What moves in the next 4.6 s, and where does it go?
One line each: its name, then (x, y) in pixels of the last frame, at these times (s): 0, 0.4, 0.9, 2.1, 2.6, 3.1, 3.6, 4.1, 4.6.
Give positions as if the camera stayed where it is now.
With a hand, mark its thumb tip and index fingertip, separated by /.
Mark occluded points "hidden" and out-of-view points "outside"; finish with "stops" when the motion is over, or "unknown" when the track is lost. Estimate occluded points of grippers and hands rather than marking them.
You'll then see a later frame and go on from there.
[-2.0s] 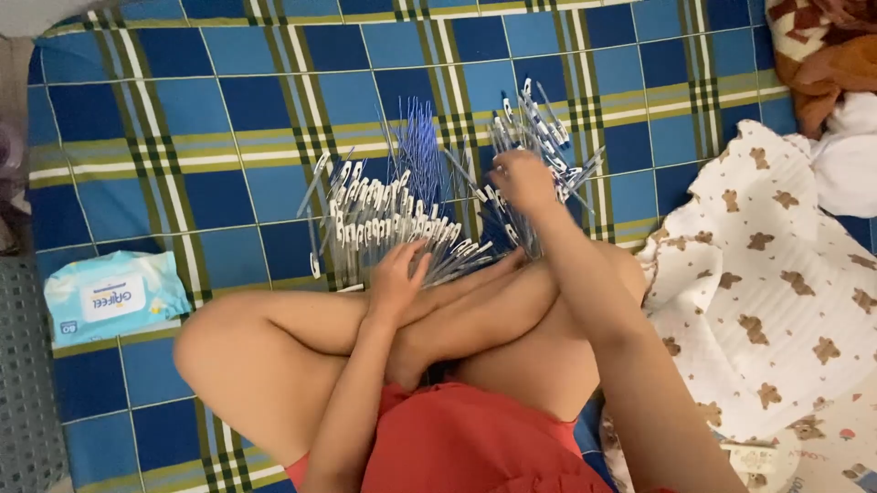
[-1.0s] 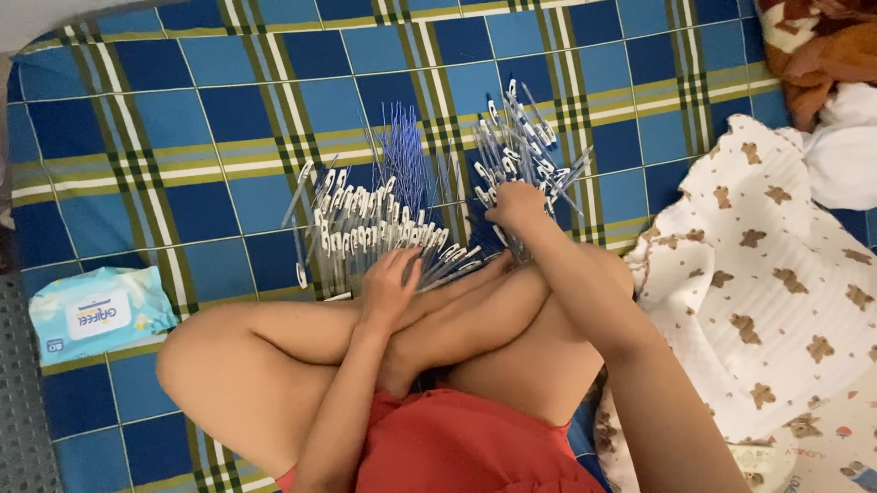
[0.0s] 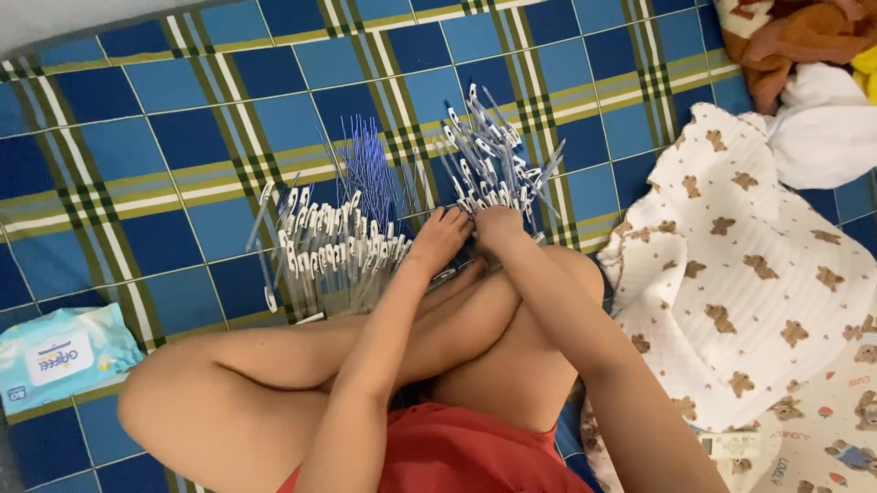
left hand: (462, 231)/(466, 227) (466, 233)/(472, 229) (468, 242)/(476, 233) (463, 225)/(455, 221) (467, 218)/(463, 202) (461, 220)/(470, 200) (448, 250)/(446, 244) (357, 284)/(352, 273) (370, 276)/(362, 265)
right hand: (480, 240)/(486, 235) (511, 206)/(515, 212) (482, 214)/(494, 219) (491, 208)/(490, 211) (522, 192)/(527, 196) (502, 199)/(511, 199) (495, 210)/(503, 208) (429, 185)/(439, 188) (403, 188)/(407, 185)

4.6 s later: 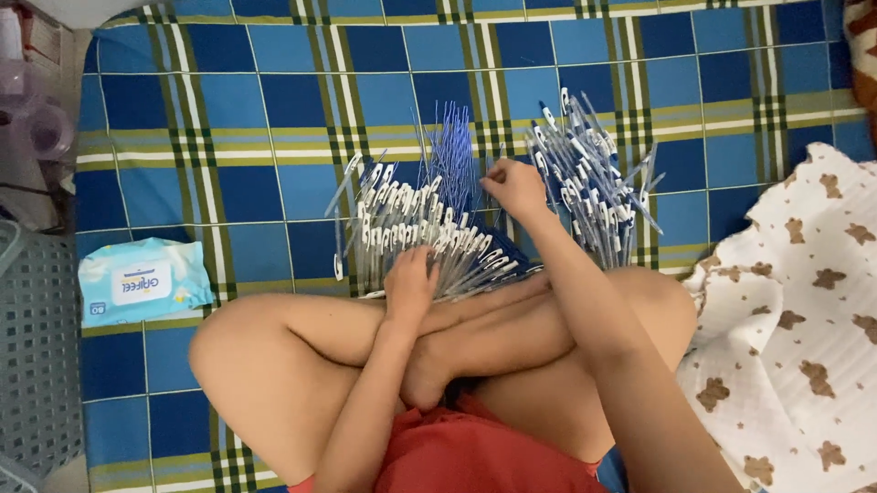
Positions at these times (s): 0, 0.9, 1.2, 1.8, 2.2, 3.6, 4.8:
clear pen with white clip: hidden (428, 258) (437, 249) (438, 247) (440, 245) (445, 247) (451, 249)
thin blue ink refill: hidden (465, 208) (460, 216) (451, 225) hidden hidden hidden
left hand: (437, 263)/(430, 251) (437, 259)/(431, 252) (442, 258)/(440, 240) (441, 255)/(439, 236) (444, 254)/(443, 234) (451, 256)/(450, 237) (453, 259)/(454, 241)
right hand: (484, 182)/(488, 180) (457, 192)/(463, 192) (453, 208)/(462, 194) (452, 219)/(478, 169) (455, 224)/(451, 217) (474, 207)/(473, 194) (471, 212)/(459, 209)

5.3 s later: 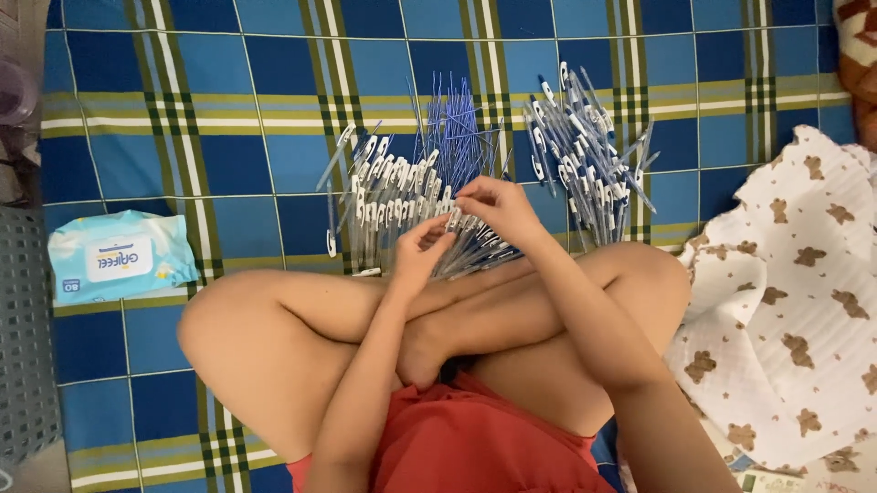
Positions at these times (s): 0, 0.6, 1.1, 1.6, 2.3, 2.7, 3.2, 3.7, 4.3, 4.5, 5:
clear pen with white clip: (451, 226) (573, 154) hidden hidden hidden hidden hidden hidden hidden hidden hidden
thin blue ink refill: hidden hidden (483, 190) (467, 199) hidden hidden hidden hidden hidden hidden hidden
left hand: (453, 236)/(449, 215) (449, 237)/(439, 223) (445, 228)/(444, 220) (451, 231)/(446, 224) (446, 225)/(443, 226) (452, 229)/(442, 230) (448, 226)/(441, 226) (448, 226)/(441, 225) (445, 222)/(446, 211) (445, 223)/(444, 211) (437, 220)/(441, 216)
right hand: (458, 201)/(454, 194) (564, 152)/(569, 134) (484, 195)/(483, 186) (475, 195)/(474, 181) (501, 169)/(511, 171) (503, 171)/(506, 176) (462, 186)/(467, 185) (459, 188)/(464, 189) (463, 185)/(471, 175) (451, 195)/(455, 180) (474, 171)/(468, 167)

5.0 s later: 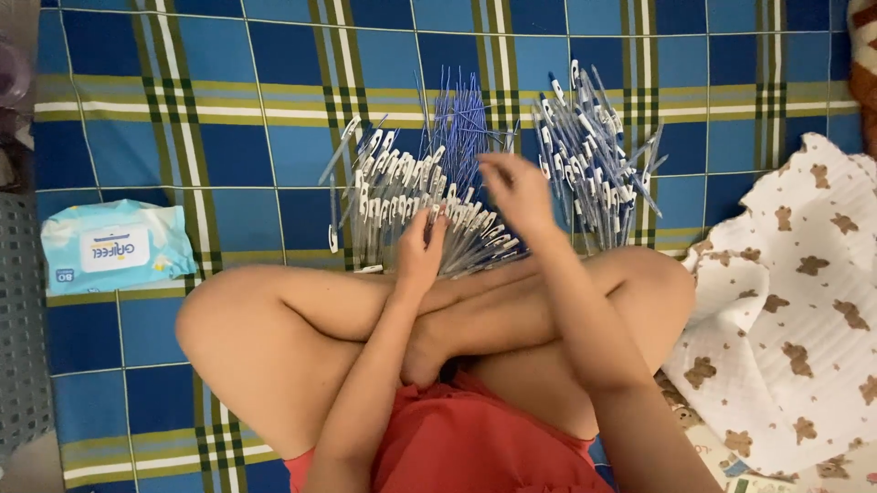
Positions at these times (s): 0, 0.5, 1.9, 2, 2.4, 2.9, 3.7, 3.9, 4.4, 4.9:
clear pen with white clip: (433, 220) (439, 219) (450, 214) (499, 187) (555, 153) hidden hidden hidden hidden hidden
thin blue ink refill: hidden hidden hidden hidden hidden hidden (488, 150) (477, 181) (464, 196) (459, 203)
left hand: (441, 217)/(445, 212) (445, 220)/(445, 199) (459, 228)/(447, 193) (456, 228)/(449, 199) (445, 231)/(438, 210) (442, 229)/(437, 210) (445, 230)/(445, 216) stops
right hand: (480, 168)/(474, 163) (511, 184)/(513, 171) (455, 204)/(446, 183) (491, 178)/(481, 153) (545, 145)/(548, 133) (505, 157)/(516, 143) (492, 158)/(487, 139) (484, 177)/(478, 171) (471, 184)/(475, 174) (470, 198)/(474, 194)

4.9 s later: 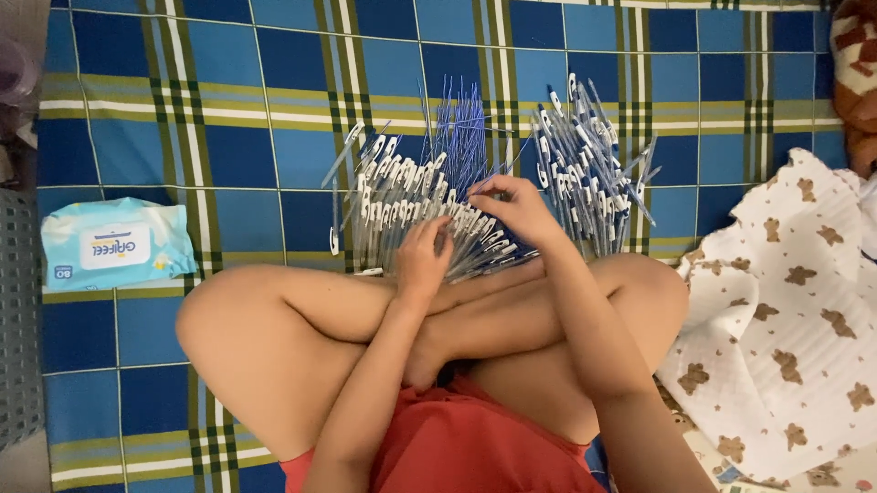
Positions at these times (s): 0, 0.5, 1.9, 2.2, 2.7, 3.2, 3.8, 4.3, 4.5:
clear pen with white clip: (444, 230) (444, 231) (445, 232) (447, 231) (455, 225) (567, 154) hidden hidden hidden
right hand: (470, 203)/(474, 200) (514, 196)/(516, 188) (481, 181)/(480, 170) (473, 189)/(476, 184) (472, 184)/(469, 166) (557, 146)/(562, 135) (481, 166)/(484, 169) (493, 156)/(490, 164) (489, 159)/(487, 168)

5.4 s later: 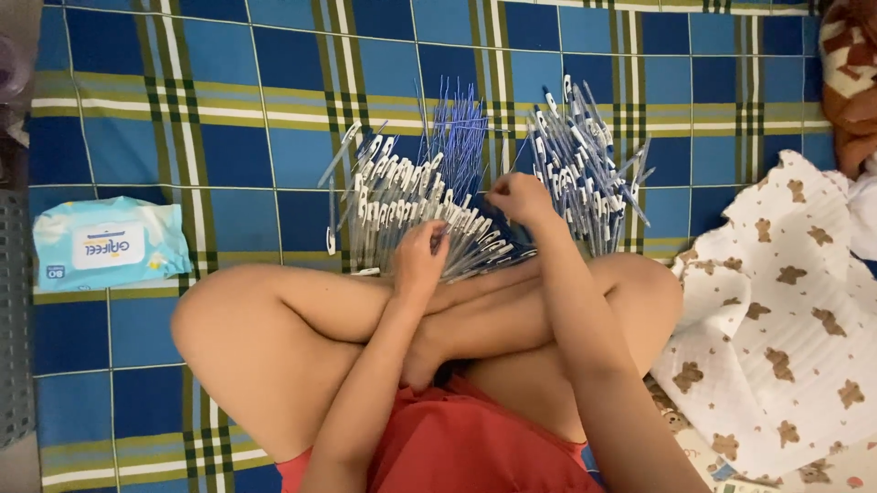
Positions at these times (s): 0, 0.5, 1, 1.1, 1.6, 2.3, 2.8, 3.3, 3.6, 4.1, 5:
clear pen with white clip: (438, 236) (437, 234) (436, 233) (436, 233) (439, 232) (445, 235) (445, 234) (447, 231) (551, 169) hidden hidden
thin blue ink refill: hidden hidden (444, 164) (441, 165) (466, 193) hidden hidden hidden hidden hidden hidden
right hand: (487, 198)/(487, 197) (480, 180)/(473, 175) (448, 165)/(457, 180) (444, 167)/(454, 181) (480, 182)/(467, 178) (485, 200)/(482, 201) (479, 188)/(484, 197) (453, 211)/(455, 195) (544, 157)/(546, 137) (493, 156)/(492, 150) (492, 165)/(501, 159)

